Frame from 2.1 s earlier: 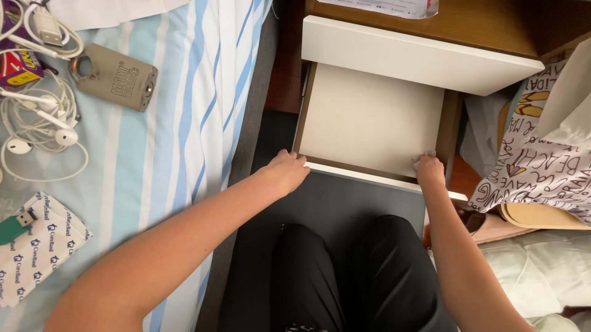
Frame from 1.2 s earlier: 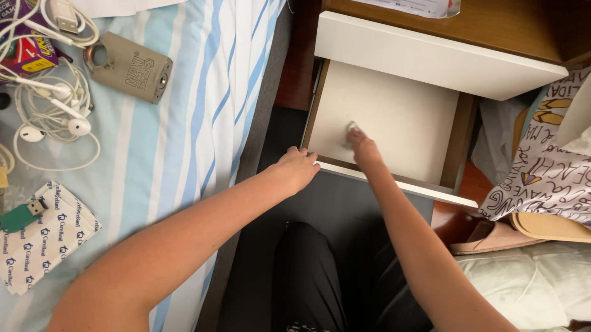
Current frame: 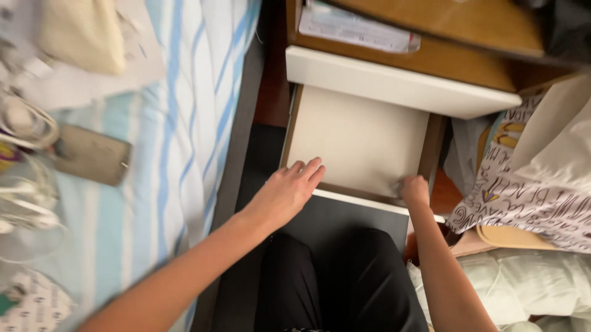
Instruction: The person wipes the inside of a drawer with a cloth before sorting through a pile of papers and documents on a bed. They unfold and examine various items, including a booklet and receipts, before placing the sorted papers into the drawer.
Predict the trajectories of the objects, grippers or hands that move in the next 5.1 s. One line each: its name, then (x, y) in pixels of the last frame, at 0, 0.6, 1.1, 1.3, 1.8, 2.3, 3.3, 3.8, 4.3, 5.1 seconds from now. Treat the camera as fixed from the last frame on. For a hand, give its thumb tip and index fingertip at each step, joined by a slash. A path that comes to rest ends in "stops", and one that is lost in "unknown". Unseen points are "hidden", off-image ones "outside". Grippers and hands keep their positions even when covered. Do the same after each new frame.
crumpled white cleaning cloth: (399, 187) (396, 216) hidden hidden hidden hidden hidden hidden hidden hidden
left hand: (301, 184)/(315, 167) (232, 208)/(219, 176) (101, 323)/(58, 277) outside outside outside outside unknown
right hand: (404, 185)/(401, 181) (398, 201)/(402, 194) (552, 201)/(525, 161) unknown

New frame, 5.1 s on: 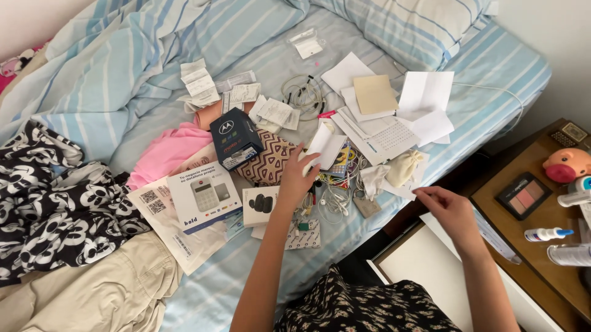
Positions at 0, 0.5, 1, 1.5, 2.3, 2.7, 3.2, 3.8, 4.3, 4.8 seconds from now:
folded white note with round blue logo: (325, 148) (354, 169) (372, 186) (399, 165) (388, 175) (386, 180) (382, 175) (287, 175) (300, 128) (303, 131)
left hand: (318, 165)/(317, 154) (331, 182)/(337, 168) (343, 193)/(330, 161) (377, 175)/(379, 169) (347, 174)/(349, 167) (339, 177)/(339, 166) (376, 193)/(372, 173) (269, 187)/(274, 173) (294, 150)/(285, 130) (261, 194)/(264, 182)
right hand: (419, 196)/(416, 193) (388, 194)/(391, 174) (387, 204)/(389, 182) (396, 193)/(414, 155) (441, 180)/(441, 176) (443, 183)/(441, 179) (381, 208)/(377, 186) (374, 203)/(372, 177) (383, 198)/(377, 178) (381, 197)/(375, 176)

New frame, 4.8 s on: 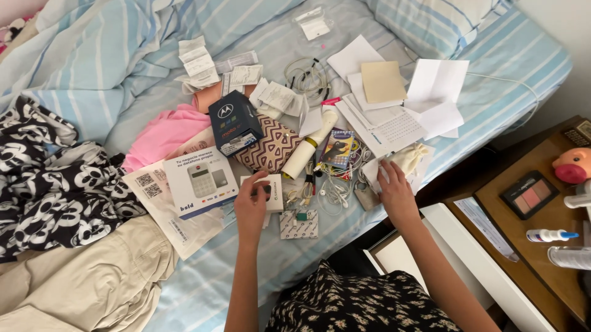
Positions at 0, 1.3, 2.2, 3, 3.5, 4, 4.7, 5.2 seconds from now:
dark blue Motorola box: (235, 123) (223, 116) (239, 119) stops
folded activity sheet with colorful pictures: (390, 131) (390, 131) (390, 131) (390, 131) (390, 131) (379, 135) (402, 149) (417, 154)
left hand: (261, 185)/(265, 172) (249, 125)/(212, 120) (336, 182)/(334, 165) (339, 183)/(343, 164) (340, 182)/(344, 163) (339, 183)/(343, 163) stops
right hand: (383, 193)/(378, 171) (380, 192)/(374, 162) (378, 198)/(373, 168) (397, 159)/(398, 150) (398, 132)/(418, 120) (402, 144)/(414, 139) (443, 167)/(449, 162) (460, 178)/(467, 168)

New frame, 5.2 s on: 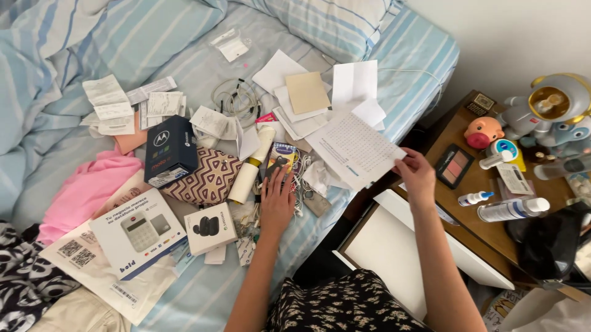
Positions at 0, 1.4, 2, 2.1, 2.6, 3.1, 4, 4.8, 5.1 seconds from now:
folded activity sheet with colorful pictures: (356, 149) (413, 195) (416, 189) (419, 189) (382, 173) (371, 188) (350, 179) (460, 177) (417, 198)
left hand: (291, 193)/(291, 171) (372, 205)/(372, 199) (371, 212)/(372, 205) (355, 202)/(358, 196) (334, 190)/(332, 180) (327, 187)/(326, 180) (312, 179)/(315, 180) (355, 215)/(369, 191) (308, 172)/(316, 156)
right hand: (399, 160)/(402, 150) (407, 199)/(408, 172) (401, 203)/(391, 188) (403, 205)/(398, 192) (390, 212)/(388, 199) (409, 204)/(406, 206) (391, 210)/(395, 216) (427, 207)/(430, 204) (407, 223)/(411, 232)

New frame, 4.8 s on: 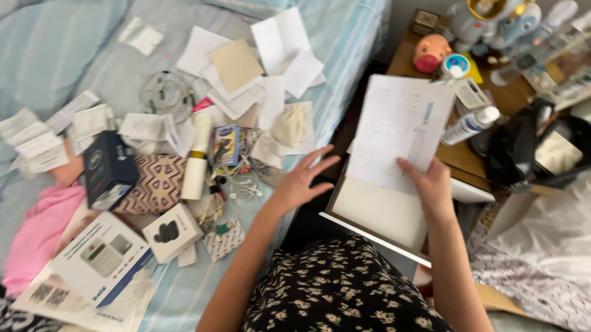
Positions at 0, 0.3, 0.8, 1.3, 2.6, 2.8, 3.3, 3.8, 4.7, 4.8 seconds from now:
crumpled white cleaning cloth: (267, 149) (267, 149) (267, 149) (267, 149) (267, 149) (267, 149) (293, 124) (263, 136) (225, 162) (225, 162)
folded activity sheet with colorful pictures: (400, 134) (376, 162) (335, 157) (329, 124) (365, 185) stops
white sheet with printed tables: (299, 141) (299, 141) (299, 141) (299, 141) (299, 141) (299, 141) (299, 141) (299, 141) (307, 113) (313, 111)
left hand: (328, 187)/(336, 159) (274, 154)/(277, 136) (248, 151)/(254, 133) (244, 144)/(249, 124) (300, 153)/(299, 137) (307, 146)/(303, 128) (283, 142)/(285, 130) (252, 150)/(255, 141) (295, 136)/(297, 118) (288, 135)/(290, 118)
right hand: (400, 162)/(404, 156) (388, 180)/(395, 187) (342, 176)/(343, 174) (332, 144)/(342, 136) (346, 105)/(348, 110) (338, 101)/(342, 105) (322, 84)/(322, 90) (327, 85)/(324, 88) (339, 121)/(346, 118) (348, 120)/(355, 117)

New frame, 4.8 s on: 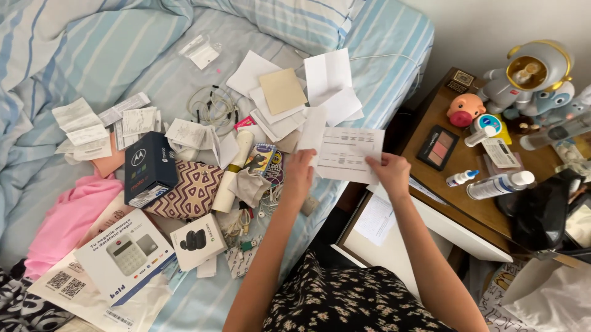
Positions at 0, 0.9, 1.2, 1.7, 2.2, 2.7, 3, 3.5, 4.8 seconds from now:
white sheet with printed tables: (350, 155) (414, 149) (398, 145) (440, 188) (463, 193) (430, 189) (264, 199) outside outside
left hand: (310, 167)/(314, 151) (338, 164)/(343, 166) (340, 164)/(341, 162) (376, 183)/(366, 171) (374, 181)/(366, 172) (362, 176)/(356, 170) (309, 167)/(304, 160) (190, 199)/(187, 192) (177, 208)/(173, 196)
right hand: (367, 158)/(374, 156) (402, 170)/(403, 165) (390, 183)/(417, 152) (385, 185)/(380, 177) (385, 191)/(379, 179) (374, 183)/(369, 175) (322, 171)/(316, 163) (198, 212)/(188, 203) (175, 217)/(162, 210)

